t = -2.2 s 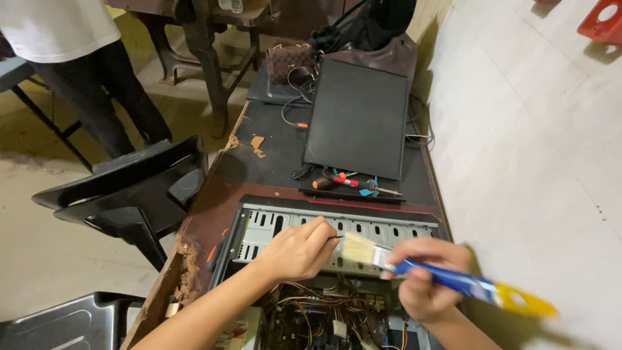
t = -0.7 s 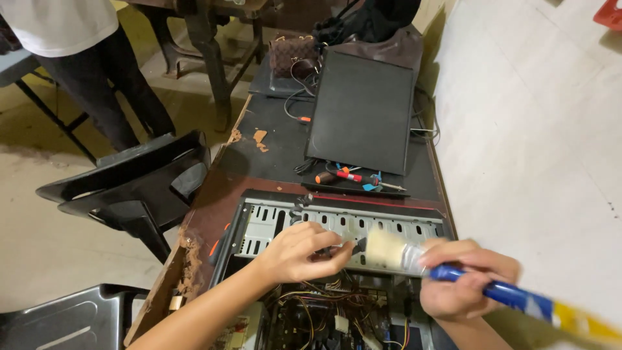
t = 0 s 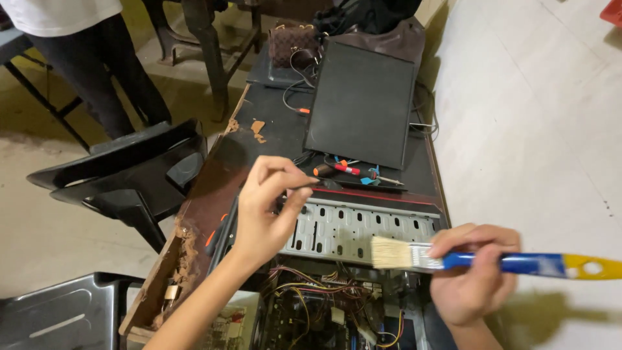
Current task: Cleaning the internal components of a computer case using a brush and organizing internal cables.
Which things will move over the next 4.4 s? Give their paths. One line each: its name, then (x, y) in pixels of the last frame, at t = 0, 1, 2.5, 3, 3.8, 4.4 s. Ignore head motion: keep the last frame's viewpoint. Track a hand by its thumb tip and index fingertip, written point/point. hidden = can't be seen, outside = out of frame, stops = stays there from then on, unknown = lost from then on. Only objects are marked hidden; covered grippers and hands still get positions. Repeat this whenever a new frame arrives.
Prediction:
blue and yellow paintbrush: (501, 262) (534, 282) (467, 317) (446, 337) (408, 288) (506, 301)
coiled black cable: (287, 197) (288, 248) (351, 214) (377, 217) (370, 242) (352, 249)
left hand: (303, 184)/(309, 181) (297, 201)/(301, 211) (351, 243)/(355, 235) (343, 248)/(351, 253) (350, 271)/(361, 228) (349, 266)/(368, 234)
right hand: (497, 247)/(477, 237) (550, 248)/(527, 255) (416, 267)/(407, 271) (405, 284)/(397, 292) (392, 233)/(388, 219) (464, 266)/(417, 264)

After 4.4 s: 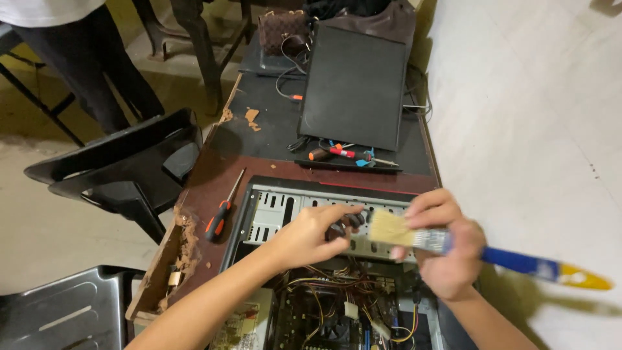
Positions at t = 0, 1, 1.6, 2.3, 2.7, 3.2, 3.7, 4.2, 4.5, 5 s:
blue and yellow paintbrush: (488, 255) (479, 287) (455, 265) (434, 265) (445, 291) (453, 291) (440, 285) (456, 294) (469, 296) (396, 244)
coiled black cable: (345, 224) (337, 246) (338, 251) (349, 253) (342, 256) (337, 240) (329, 243) (333, 240) (336, 241) (337, 220)
left hand: (343, 239)/(360, 208) (337, 253)/(353, 243) (343, 267)/(347, 256) (339, 265)/(346, 255) (337, 263)/(344, 254) (330, 257)/(343, 241) (334, 258)/(338, 246) (332, 254)/(333, 244) (330, 253)/(338, 244) (329, 233)/(337, 217)
right hand: (448, 225)/(404, 229) (399, 250)/(390, 264) (385, 253)/(381, 248) (365, 247)/(370, 241) (368, 264)/(375, 264) (386, 258)/(382, 271) (387, 251)/(378, 264) (394, 253)/(378, 263) (398, 253)/(383, 264) (370, 236)/(360, 216)

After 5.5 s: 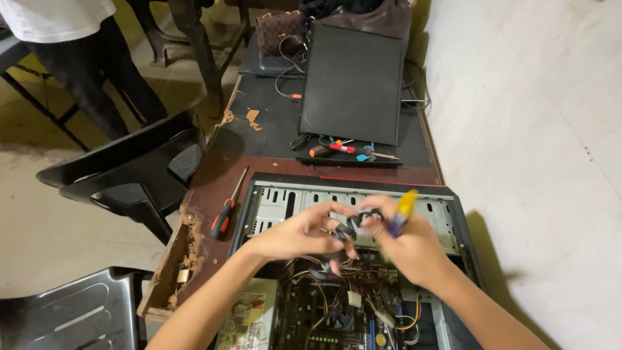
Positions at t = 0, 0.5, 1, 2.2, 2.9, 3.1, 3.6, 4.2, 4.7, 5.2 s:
blue and yellow paintbrush: (397, 226) (429, 266) (449, 284) (450, 293) (473, 283) (424, 268) (478, 308) (438, 265) (463, 295) (399, 226)
coiled black cable: (347, 229) (356, 224) (353, 225) (346, 228) (342, 234) (346, 231) (346, 235) (345, 237) (334, 217) (335, 207)
left hand: (342, 247)/(359, 219) (351, 245)/(362, 208) (355, 245)/(358, 219) (347, 230)/(346, 236) (339, 227)/(341, 231) (333, 220)/(331, 236) (334, 216)/(315, 245) (337, 215)/(317, 246) (320, 197)/(303, 230) (309, 191)/(326, 224)
right hand: (370, 220)/(362, 210) (375, 235)/(379, 246) (396, 248)/(387, 250) (393, 261)/(381, 261) (417, 267)/(389, 255) (387, 266)/(381, 273) (434, 286)/(400, 266) (394, 255)/(384, 266) (413, 267)/(387, 246) (373, 225)/(359, 204)

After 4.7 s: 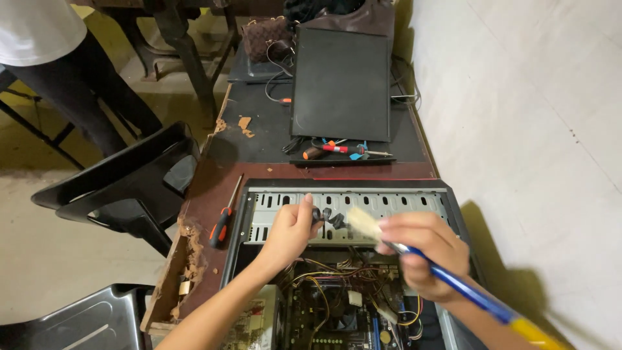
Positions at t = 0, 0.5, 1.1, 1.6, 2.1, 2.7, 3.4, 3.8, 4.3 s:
blue and yellow paintbrush: (455, 283) (391, 220) (387, 231) (471, 274) (432, 290) (431, 291) (472, 276) (473, 276) (427, 268)
coiled black cable: (328, 217) (327, 206) (343, 230) (335, 230) (340, 236) (338, 235) (340, 232) (341, 235) (344, 241)
left hand: (313, 197)/(298, 232) (300, 193)/(320, 224) (347, 240)/(348, 243) (353, 243)/(342, 232) (339, 223)/(329, 253) (340, 225)/(331, 255) (353, 244)/(337, 231) (353, 248)/(339, 235) (348, 252)/(333, 243)
right hand: (404, 259)/(379, 241) (365, 221)/(351, 202) (362, 220)/(349, 217) (418, 252)/(386, 244) (389, 263)/(376, 253) (387, 274)/(368, 249) (413, 239)/(392, 245) (409, 244)/(387, 249) (384, 258)/(372, 260)

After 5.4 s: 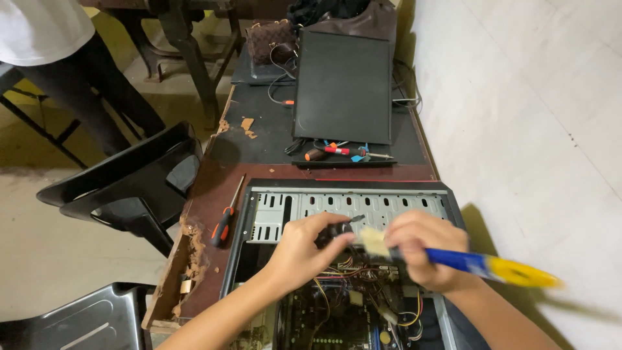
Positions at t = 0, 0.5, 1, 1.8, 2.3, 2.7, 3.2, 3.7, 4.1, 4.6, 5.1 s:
blue and yellow paintbrush: (457, 261) (461, 278) (436, 271) (445, 271) (429, 260) (476, 262) (460, 240) (396, 228) (397, 217) (478, 273) (443, 238)
coiled black cable: (335, 230) (340, 225) (336, 232) (333, 229) (346, 234) (354, 242) (337, 248) (341, 239) (347, 216) (347, 216) (341, 229)
left hand: (350, 238)/(347, 219) (335, 233)/(344, 232) (340, 236)/(342, 241) (342, 239)/(340, 182) (351, 253)/(347, 222) (359, 255)/(353, 237) (350, 261)/(346, 221) (340, 248)/(335, 216) (351, 240)/(345, 221) (343, 237)/(340, 216) (340, 243)/(343, 224)
right hand: (406, 243)/(391, 251) (399, 252)/(381, 254) (385, 250)/(371, 252) (389, 244)/(372, 245) (378, 248)/(370, 257) (410, 244)/(399, 233) (396, 236)/(384, 247) (366, 238)/(356, 233) (369, 225)/(365, 222) (420, 248)/(404, 238) (394, 225)/(383, 235)

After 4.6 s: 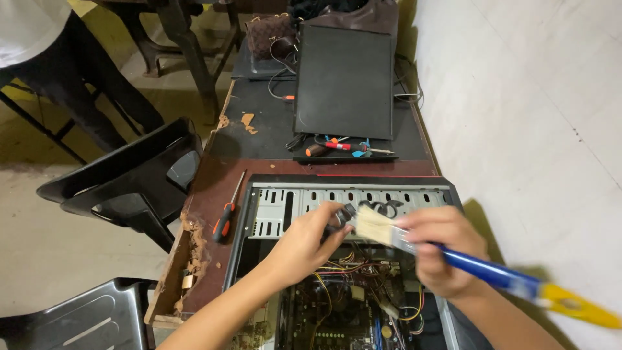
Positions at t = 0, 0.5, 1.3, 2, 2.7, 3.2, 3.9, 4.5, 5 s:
blue and yellow paintbrush: (484, 270) (448, 235) (436, 211) (452, 287) (476, 293) (472, 287) (420, 242) (389, 224) (415, 210)
coiled black cable: (350, 213) (343, 226) (348, 227) (349, 219) (356, 232) (342, 254) (349, 241) (359, 216) (336, 223)
left hand: (345, 233)/(343, 213) (343, 239)/(345, 221) (343, 239)/(350, 220) (345, 235)/(345, 214) (353, 256)/(359, 224) (355, 270)/(360, 230) (351, 259)/(356, 226) (328, 238)/(348, 201) (333, 212)/(351, 218)
right hand: (424, 245)/(408, 235) (398, 223)/(387, 232) (395, 204)/(384, 230) (394, 265)/(377, 249) (423, 274)/(397, 258) (413, 269)/(394, 260) (386, 232)/(388, 252) (369, 219)/(363, 243) (406, 200)/(375, 220)

